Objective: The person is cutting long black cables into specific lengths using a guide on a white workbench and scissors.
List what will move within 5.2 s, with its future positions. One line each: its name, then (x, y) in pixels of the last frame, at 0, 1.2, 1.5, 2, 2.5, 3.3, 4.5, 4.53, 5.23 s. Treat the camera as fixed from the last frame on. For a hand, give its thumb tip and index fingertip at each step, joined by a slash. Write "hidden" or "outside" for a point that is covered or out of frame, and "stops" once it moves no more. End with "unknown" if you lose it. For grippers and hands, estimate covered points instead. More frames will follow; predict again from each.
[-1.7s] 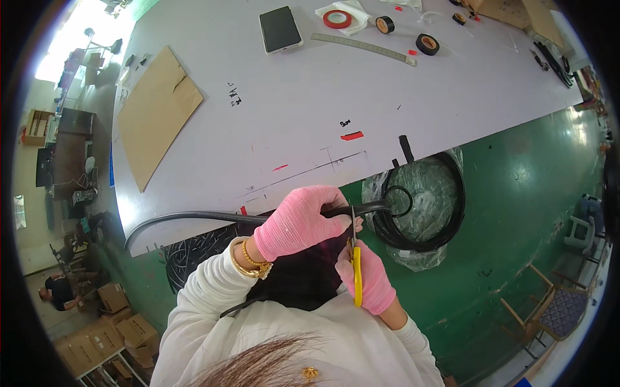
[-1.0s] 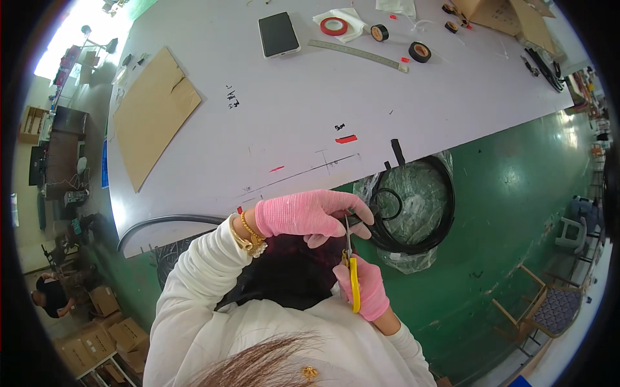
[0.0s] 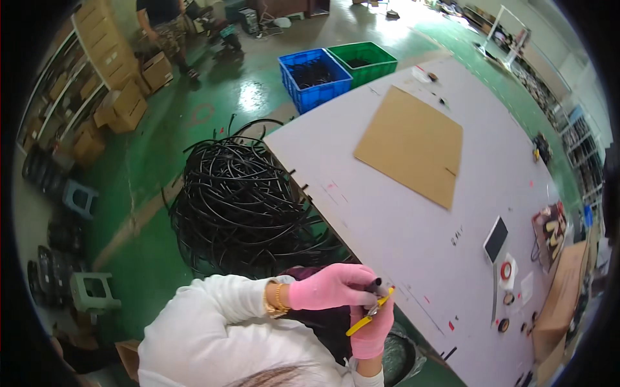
yellow-handled scissors: (373, 311) (362, 221) (360, 221) (360, 220) (376, 225) (381, 226) (446, 343) (445, 343) (440, 336)
long black cable: (376, 284) (323, 191) (320, 190) (321, 192) (331, 197) (338, 203) (390, 297) (389, 297) (383, 291)
left hand: (367, 302)/(379, 294) (325, 154)/(309, 163) (323, 155)/(307, 163) (321, 156)/(305, 163) (322, 158)/(314, 165) (320, 161)/(315, 164) (292, 137)/(297, 122) (292, 137)/(296, 122) (290, 131)/(295, 117)
right hand: (362, 301)/(373, 293) (348, 224)/(357, 217) (346, 223)/(355, 216) (347, 223)/(355, 216) (360, 231)/(369, 223) (365, 233)/(374, 225) (435, 352)/(437, 354) (435, 349)/(439, 351) (436, 341)/(439, 348)

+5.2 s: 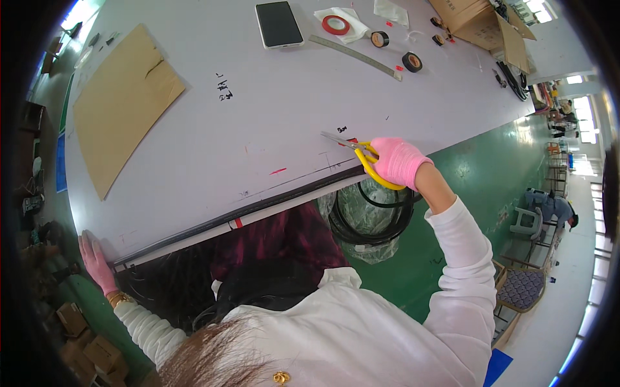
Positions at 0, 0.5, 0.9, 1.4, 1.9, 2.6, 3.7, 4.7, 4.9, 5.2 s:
yellow-handled scissors: (362, 152) (354, 151) (350, 153) (362, 160) (353, 249) (342, 245) (364, 222) (186, 218) (181, 208) (170, 199)
long black cable: (257, 207) (244, 197) (264, 192) (259, 194) (244, 224) (234, 230) (335, 197) (142, 241) (146, 228) (137, 225)
left hand: (93, 243)/(83, 232) (326, 193)/(324, 174) (353, 173)/(342, 161) (351, 179)/(345, 171) (341, 211)/(337, 208) (334, 218)/(331, 209) (256, 277)/(275, 232) (102, 243)/(90, 244) (118, 222)/(118, 228) (104, 222)/(110, 232)
right hand: (366, 161)/(379, 159) (364, 161)/(371, 158) (358, 161)/(367, 158) (368, 165)/(376, 160) (338, 258)/(335, 251) (321, 255)/(332, 254) (356, 206)/(346, 204) (188, 228)/(183, 215) (182, 218)/(178, 206) (174, 215)/(171, 202)

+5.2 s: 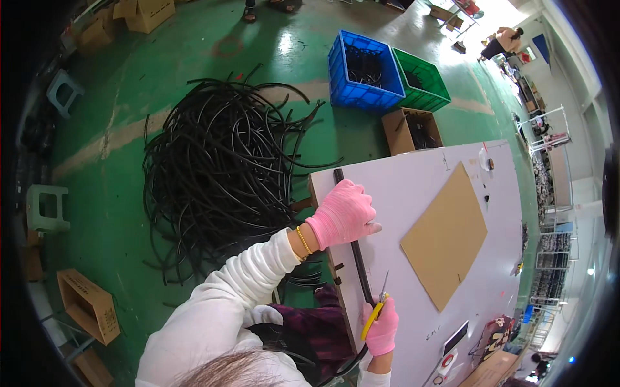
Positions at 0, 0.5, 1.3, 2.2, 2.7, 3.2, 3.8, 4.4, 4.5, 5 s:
yellow-handled scissors: (378, 308) (383, 306) (381, 303) (355, 385) outside outside outside outside outside outside
long black cable: (360, 266) (364, 267) (364, 263) (344, 324) (356, 352) (353, 349) (356, 351) (366, 361) (367, 362) (371, 370)
left hand: (377, 227)/(358, 220) (377, 221)/(359, 218) (377, 219)/(359, 214) (348, 174)/(366, 157) (344, 161)/(361, 146) (343, 158)/(359, 143) (370, 316)/(391, 316) outside outside outside
right hand: (362, 306)/(373, 304) (367, 305)/(375, 303) (369, 301)/(375, 299) (347, 384)/(356, 377) outside outside outside outside outside outside

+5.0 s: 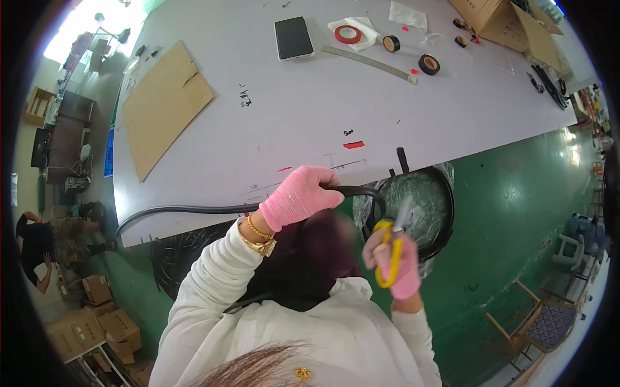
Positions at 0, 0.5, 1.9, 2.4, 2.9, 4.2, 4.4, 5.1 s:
yellow-handled scissors: (392, 240) (342, 254) (380, 252) (269, 254) (234, 187) (257, 157) (269, 150) (285, 135)
long black cable: (242, 208) (239, 221) (358, 246) (222, 246) (116, 242) (180, 195) (185, 192) (190, 186)
left hand: (333, 198)/(333, 192) (330, 220)/(330, 216) (316, 264)/(349, 246) (209, 270)/(212, 247) (86, 265)/(85, 260) (141, 201)/(146, 210) stops
right hand: (370, 251)/(375, 249) (330, 247)/(324, 253) (360, 249)/(379, 236) (252, 229)/(257, 238) (223, 208)/(232, 188) (261, 187)/(263, 168) (272, 178)/(279, 162) (286, 168)/(291, 143)

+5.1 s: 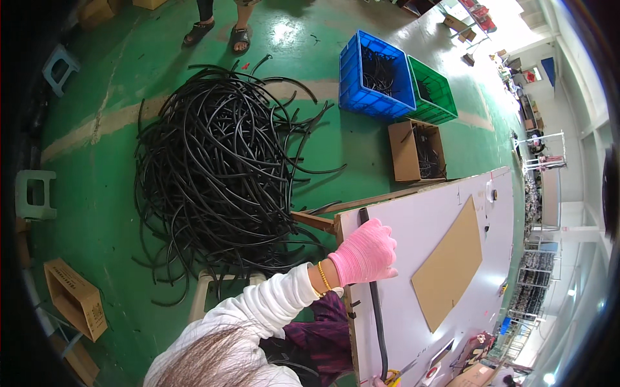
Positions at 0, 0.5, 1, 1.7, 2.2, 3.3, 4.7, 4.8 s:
yellow-handled scissors: (395, 377) (393, 378) (384, 382) outside outside outside outside outside
long black cable: (376, 305) (374, 305) (369, 313) (364, 370) (356, 367) (367, 366) outside outside
left hand: (394, 271)/(375, 262) (392, 268)/(374, 257) (385, 262)/(383, 249) (370, 208)/(390, 190) (368, 198)/(387, 182) outside outside outside
right hand: (376, 378)/(386, 371) (375, 378)/(385, 369) (368, 378)/(374, 377) outside outside outside outside outside

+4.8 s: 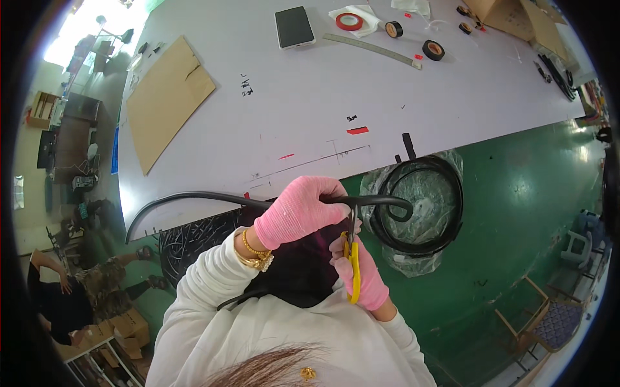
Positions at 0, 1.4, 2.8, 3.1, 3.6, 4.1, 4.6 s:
yellow-handled scissors: (353, 252) (394, 266) (210, 179) (208, 170) (205, 168) (206, 166) (210, 172)
long black cable: (254, 203) (333, 240) (173, 201) (173, 195) stops
left hand: (341, 212)/(340, 209) (309, 255)/(344, 249) (146, 198)/(147, 203) (141, 196)/(148, 205) stops
right hand: (343, 246)/(334, 254) (362, 259)/(385, 251) (211, 192)/(210, 183) (212, 187)/(213, 177) stops

